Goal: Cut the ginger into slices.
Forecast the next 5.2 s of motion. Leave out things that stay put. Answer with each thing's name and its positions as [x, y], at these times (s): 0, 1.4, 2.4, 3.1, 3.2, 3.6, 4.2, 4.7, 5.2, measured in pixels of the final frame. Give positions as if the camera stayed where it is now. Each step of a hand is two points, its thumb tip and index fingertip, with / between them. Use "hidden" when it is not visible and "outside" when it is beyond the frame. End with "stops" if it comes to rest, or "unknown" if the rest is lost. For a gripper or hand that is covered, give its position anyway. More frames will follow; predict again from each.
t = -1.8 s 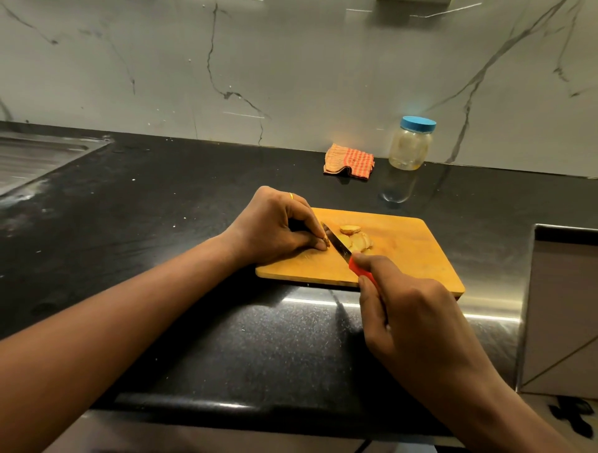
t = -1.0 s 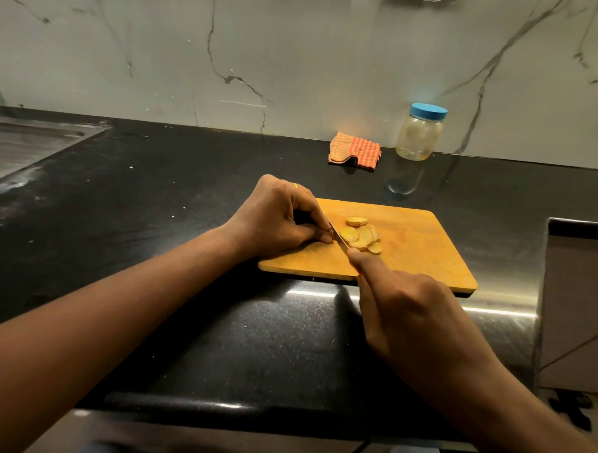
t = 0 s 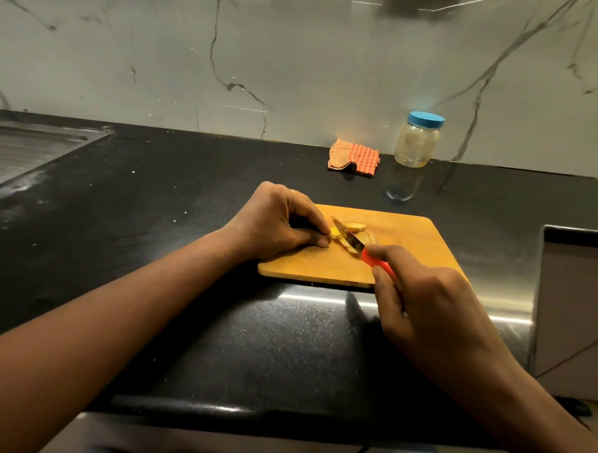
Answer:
red-handled knife: [363, 252] [343, 250] [335, 251] [350, 251] [347, 253] [346, 255] [350, 258] [344, 251] [343, 256]
right hand: [369, 283]/[359, 258] [346, 282]/[335, 254] [334, 262]/[325, 238] [354, 278]/[343, 255] [349, 281]/[340, 258] [348, 287]/[339, 258] [352, 287]/[343, 258] [346, 265]/[337, 245] [344, 272]/[336, 247]

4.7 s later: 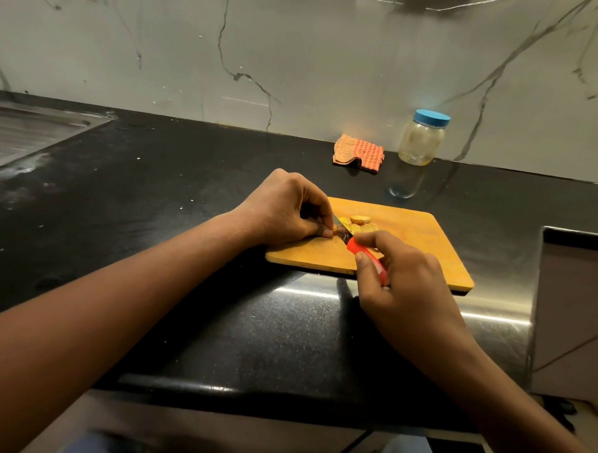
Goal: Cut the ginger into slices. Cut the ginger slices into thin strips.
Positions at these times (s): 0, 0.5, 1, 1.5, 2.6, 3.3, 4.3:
red-handled knife: [352, 243] [351, 247] [350, 251] [358, 261] [329, 263] [412, 204] [416, 202]
wooden cutting board: [376, 242] [376, 242] [376, 242] [376, 242] [376, 242] [370, 238] [349, 243]
ginger knob: [335, 231] [333, 232] [332, 232] [326, 230] [297, 247] [274, 266] [274, 266]
left hand: [329, 230]/[333, 225] [328, 229]/[332, 225] [328, 230]/[333, 224] [318, 227]/[323, 216] [283, 238]/[300, 231] [331, 208]/[340, 199] [354, 225]/[364, 221]
right hand: [354, 256]/[345, 237] [352, 263]/[344, 239] [350, 266]/[338, 242] [362, 282]/[347, 258] [333, 279]/[321, 248] [420, 214]/[410, 200] [427, 216]/[418, 200]

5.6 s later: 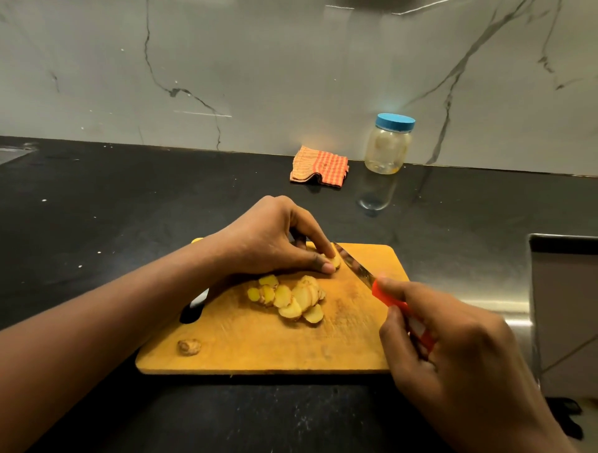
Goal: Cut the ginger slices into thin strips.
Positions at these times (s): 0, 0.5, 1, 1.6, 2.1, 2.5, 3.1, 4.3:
red-handled knife: [377, 287] [373, 289] [367, 290] [386, 292] [368, 287] [358, 286] [376, 284] [359, 293]
right hand: [384, 322]/[367, 287] [381, 322]/[365, 290] [373, 329]/[355, 297] [397, 333]/[376, 303] [375, 333]/[357, 298] [363, 333]/[350, 295] [382, 331]/[362, 295] [365, 341]/[350, 306]

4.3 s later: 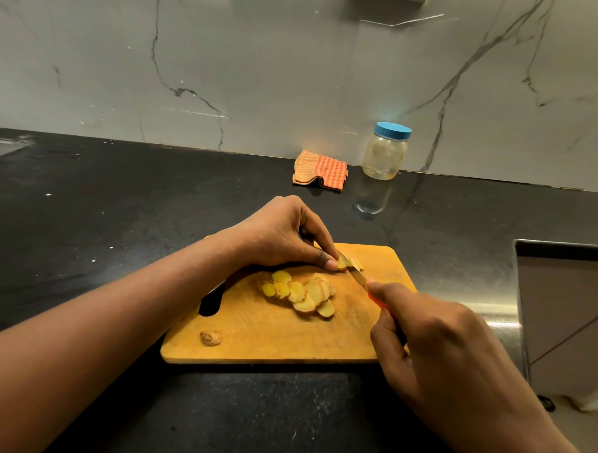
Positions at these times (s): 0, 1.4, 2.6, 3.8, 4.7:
red-handled knife: [369, 289] [364, 282] [373, 291] [361, 283] [379, 306]
left hand: [338, 264]/[341, 257] [337, 263]/[339, 256] [334, 260]/[337, 255] [321, 256]/[336, 260] [324, 261]/[342, 267]
right hand: [375, 333]/[360, 301] [368, 321]/[355, 291] [380, 338]/[362, 304] [366, 323]/[351, 291] [398, 350]/[375, 315]

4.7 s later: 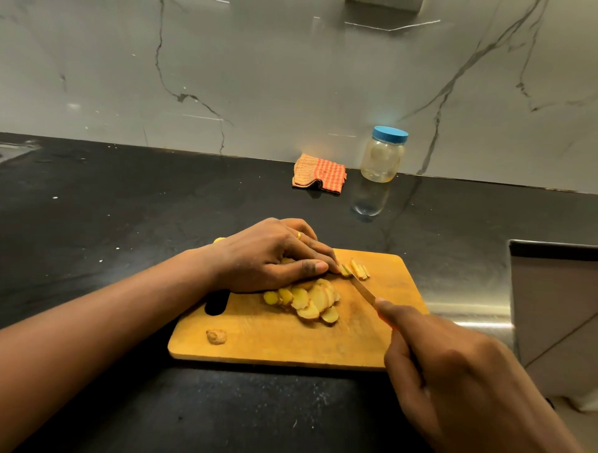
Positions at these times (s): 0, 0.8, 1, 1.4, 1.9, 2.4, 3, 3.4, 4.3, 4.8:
red-handled knife: [376, 303] [373, 299] [365, 291] [359, 287] [382, 301] [369, 299] [362, 296] [396, 321] [399, 308] [393, 307]
ginger slice: [349, 269] [350, 269] [351, 269] [351, 269] [353, 269] [352, 269] [353, 269] [353, 270] [378, 271] [383, 272]
left hand: [324, 261]/[341, 266] [324, 261]/[340, 266] [323, 260]/[340, 265] [323, 260]/[340, 266] [323, 262]/[338, 265] [325, 261]/[338, 266] [326, 261]/[338, 265] [325, 259]/[336, 264] [323, 257]/[326, 261] [326, 274]/[341, 274]
right hand: [394, 344]/[372, 311] [378, 340]/[361, 308] [367, 331]/[351, 293] [364, 329]/[350, 292] [391, 338]/[367, 308] [370, 348]/[355, 312] [365, 335]/[350, 301] [409, 363]/[379, 336] [403, 344]/[387, 313] [396, 342]/[379, 304]

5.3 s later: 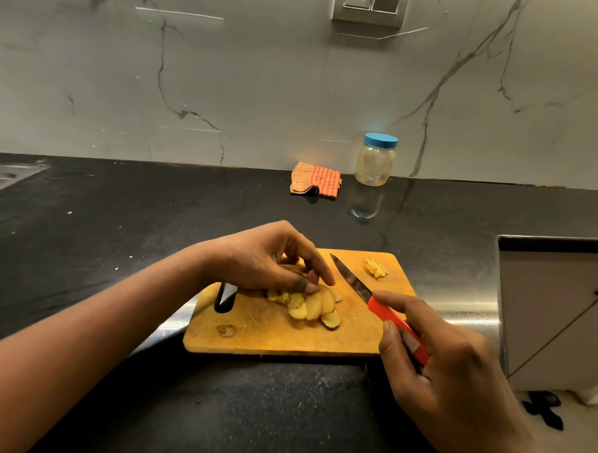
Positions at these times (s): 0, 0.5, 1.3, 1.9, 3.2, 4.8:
red-handled knife: [372, 301] [363, 327] [384, 320] [336, 266] [368, 299] hidden
ginger slice: [314, 278] [314, 257] [315, 238] [303, 218] [338, 272] hidden
pile of ginger slices: [308, 303] [308, 303] [308, 303] [279, 282] [289, 278] [289, 278]
left hand: [315, 285]/[333, 280] [307, 253]/[318, 251] [309, 239]/[318, 226] [297, 221]/[302, 207] [341, 273]/[342, 269] unknown
right hand: [377, 329]/[359, 298] [366, 365]/[350, 330] [421, 322]/[393, 312] [357, 263]/[341, 259] [378, 335]/[374, 312] unknown

